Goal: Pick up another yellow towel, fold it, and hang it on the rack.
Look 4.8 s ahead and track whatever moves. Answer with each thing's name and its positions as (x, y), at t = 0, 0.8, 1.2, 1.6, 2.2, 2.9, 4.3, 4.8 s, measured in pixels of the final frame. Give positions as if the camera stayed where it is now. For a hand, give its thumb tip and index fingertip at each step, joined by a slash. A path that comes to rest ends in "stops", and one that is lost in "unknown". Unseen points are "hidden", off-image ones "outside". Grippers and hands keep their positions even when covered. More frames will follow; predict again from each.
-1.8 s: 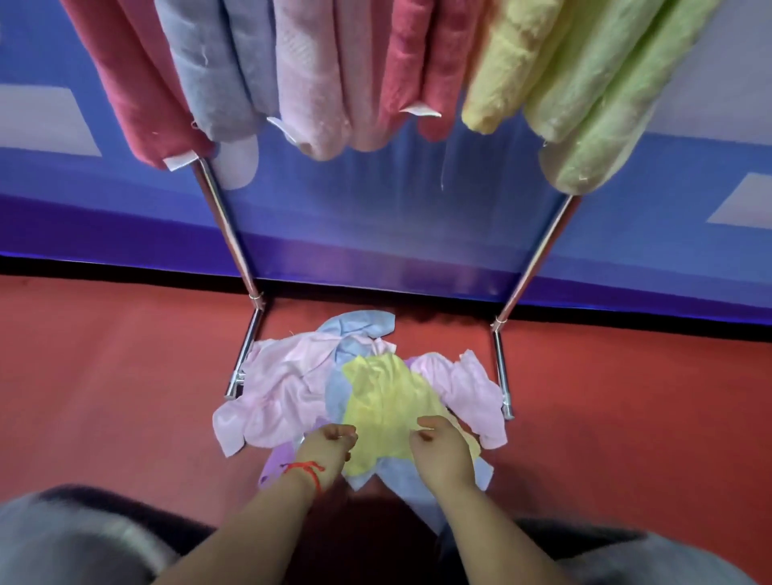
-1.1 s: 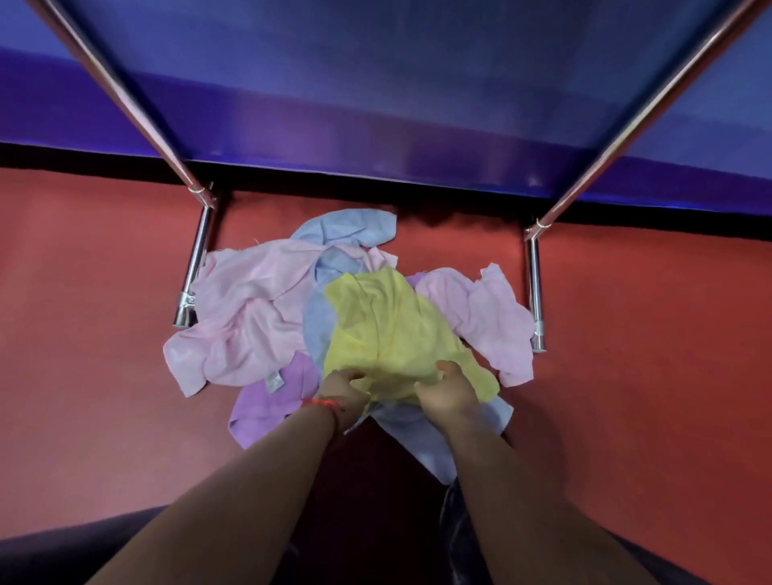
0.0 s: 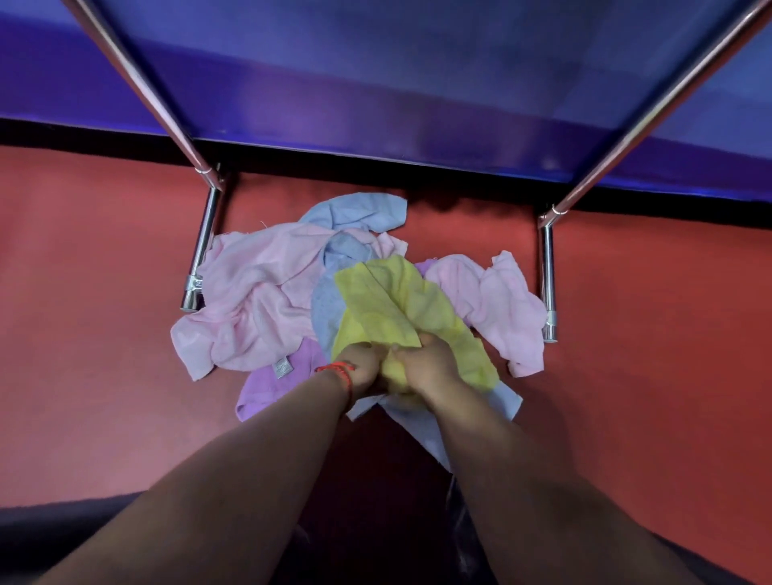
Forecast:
small yellow towel: (396, 320) outside outside outside outside outside outside outside
left hand: (392, 350)/(399, 361) outside unknown

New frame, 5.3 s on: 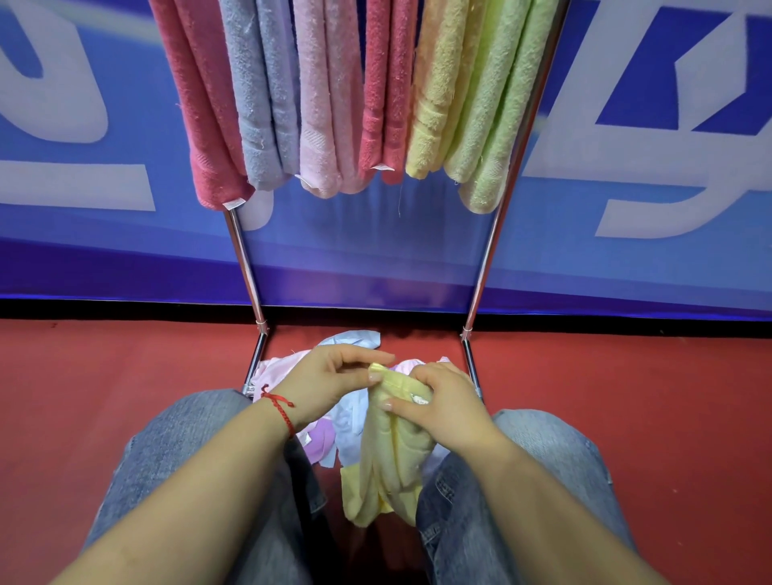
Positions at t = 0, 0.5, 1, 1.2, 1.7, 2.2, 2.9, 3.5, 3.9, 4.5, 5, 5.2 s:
small yellow towel: (391, 446) (375, 423) (353, 434) (347, 431) (363, 427) (386, 382) (400, 409) (394, 444) (377, 444) (359, 445) (363, 432) (361, 435)
left hand: (379, 376)/(393, 358) (320, 347)/(326, 327) (293, 343)/(302, 325) (285, 343)/(293, 327) (308, 346)/(311, 318) (307, 276)/(310, 274) (320, 285)/(334, 279) (391, 366)/(404, 338) (376, 367)/(386, 339) (347, 342)/(359, 318) (349, 319)/(365, 297) (319, 316)/(341, 284)
right hand: (379, 404)/(414, 406) (413, 386)/(401, 350) (370, 417)/(389, 416) (385, 394)/(401, 403) (413, 374)/(408, 375) (446, 265)/(443, 265) (501, 280)/(504, 301) (388, 371)/(391, 354) (370, 377)/(368, 353) (391, 366)/(394, 333) (366, 354)/(404, 333) (367, 354)/(376, 303)

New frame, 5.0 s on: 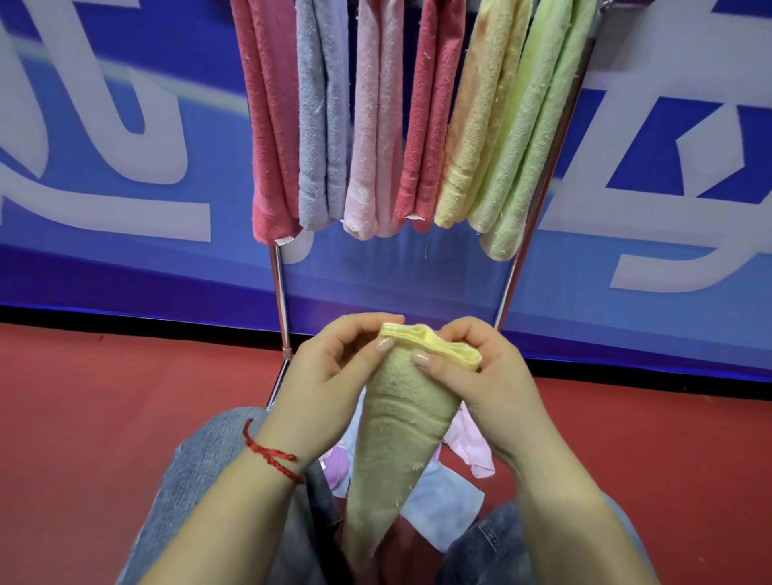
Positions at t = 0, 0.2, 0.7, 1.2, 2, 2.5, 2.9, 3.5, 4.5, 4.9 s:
small yellow towel: (398, 428) (399, 426) (401, 419) (435, 404) (387, 415) (406, 403) (395, 370) (366, 340) (353, 299) (356, 289)
left hand: (391, 337)/(406, 320) (373, 331)/(390, 308) (383, 360)/(394, 305) (438, 371)/(445, 375) (375, 304)/(401, 329) (410, 358)/(437, 369) (396, 283)/(422, 296) (388, 248)/(410, 270) (343, 132)/(390, 150) (343, 133)/(385, 138)
right hand: (403, 366)/(435, 351) (406, 363)/(415, 325) (411, 325)/(411, 310) (452, 274)/(440, 269) (389, 407)/(372, 386) (462, 312)/(437, 322) (442, 354)/(448, 349) (427, 273)/(418, 263) (383, 311)/(394, 310) (354, 367)/(330, 372)

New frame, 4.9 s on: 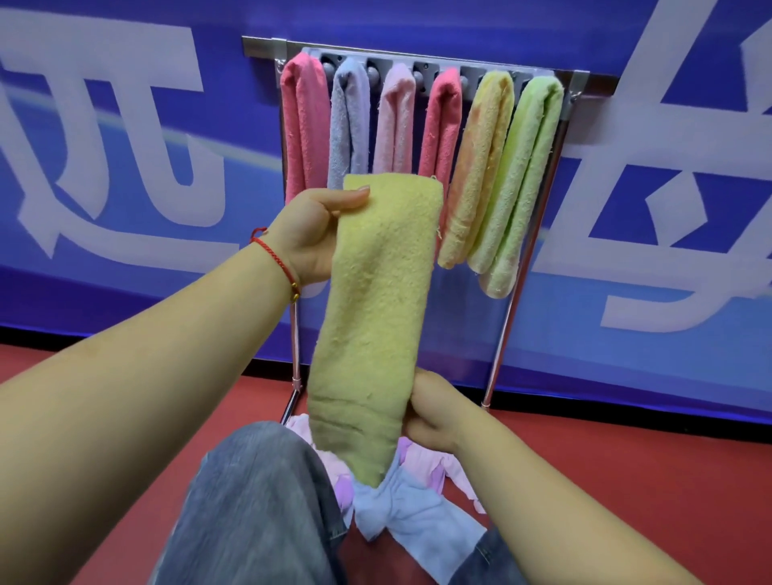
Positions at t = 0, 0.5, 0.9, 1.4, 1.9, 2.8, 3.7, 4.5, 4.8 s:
small yellow towel: (376, 314) (374, 367) (414, 351) (437, 344) (426, 354) (440, 333) (341, 201) outside outside
left hand: (372, 201)/(402, 206) (324, 258)/(342, 267) (371, 315)/(400, 360) (415, 329)/(437, 333) (439, 290)/(438, 295) (353, 375)/(368, 371) (328, 178)/(321, 168) (210, 21)/outside outside
right hand: (371, 379)/(353, 381) (382, 371)/(360, 374) (418, 323)/(419, 313) (448, 312)/(439, 316) (430, 383)/(472, 374) (462, 314)/(458, 309) (342, 160)/(346, 161) outside (312, 6)/outside

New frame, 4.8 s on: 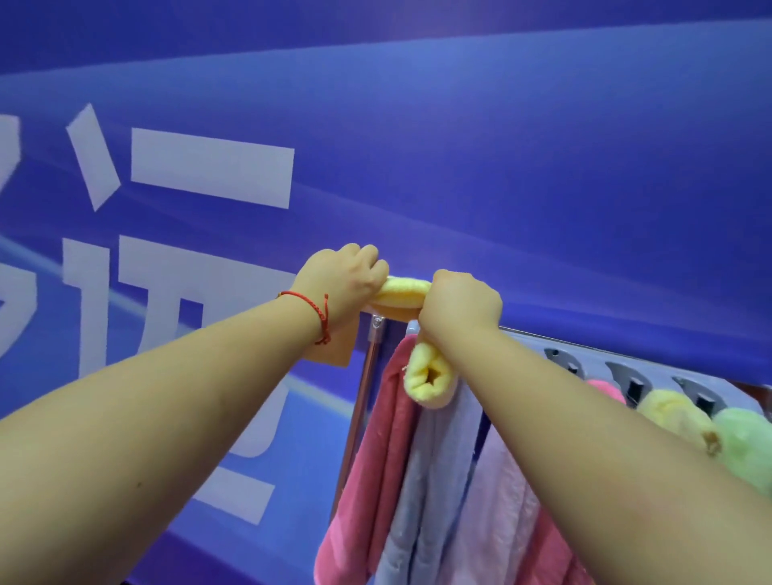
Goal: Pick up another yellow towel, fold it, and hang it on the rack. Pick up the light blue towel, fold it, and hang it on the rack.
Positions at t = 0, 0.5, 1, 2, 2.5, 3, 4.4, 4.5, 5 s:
small yellow towel: (402, 302) (408, 338) (408, 345) stops
left hand: (331, 313)/(359, 306) (360, 356)/(369, 341) (378, 370)/(375, 359) (364, 481)/(367, 469) outside outside outside outside outside
right hand: (441, 306)/(436, 298) (443, 337)/(441, 330) (437, 364)/(443, 353) (390, 484)/(401, 474) outside outside outside outside outside

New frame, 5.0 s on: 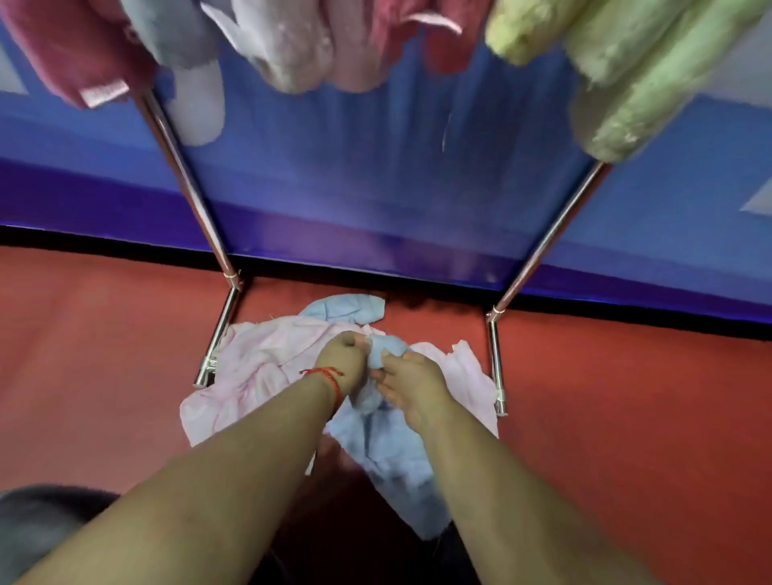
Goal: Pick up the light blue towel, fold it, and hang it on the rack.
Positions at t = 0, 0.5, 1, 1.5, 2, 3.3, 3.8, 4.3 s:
light blue towel: (386, 428) (404, 501) hidden hidden hidden hidden hidden hidden
left hand: (365, 341)/(373, 346) (380, 142)/(409, 167) unknown
right hand: (381, 355)/(381, 354) (391, 228)/(388, 261) unknown

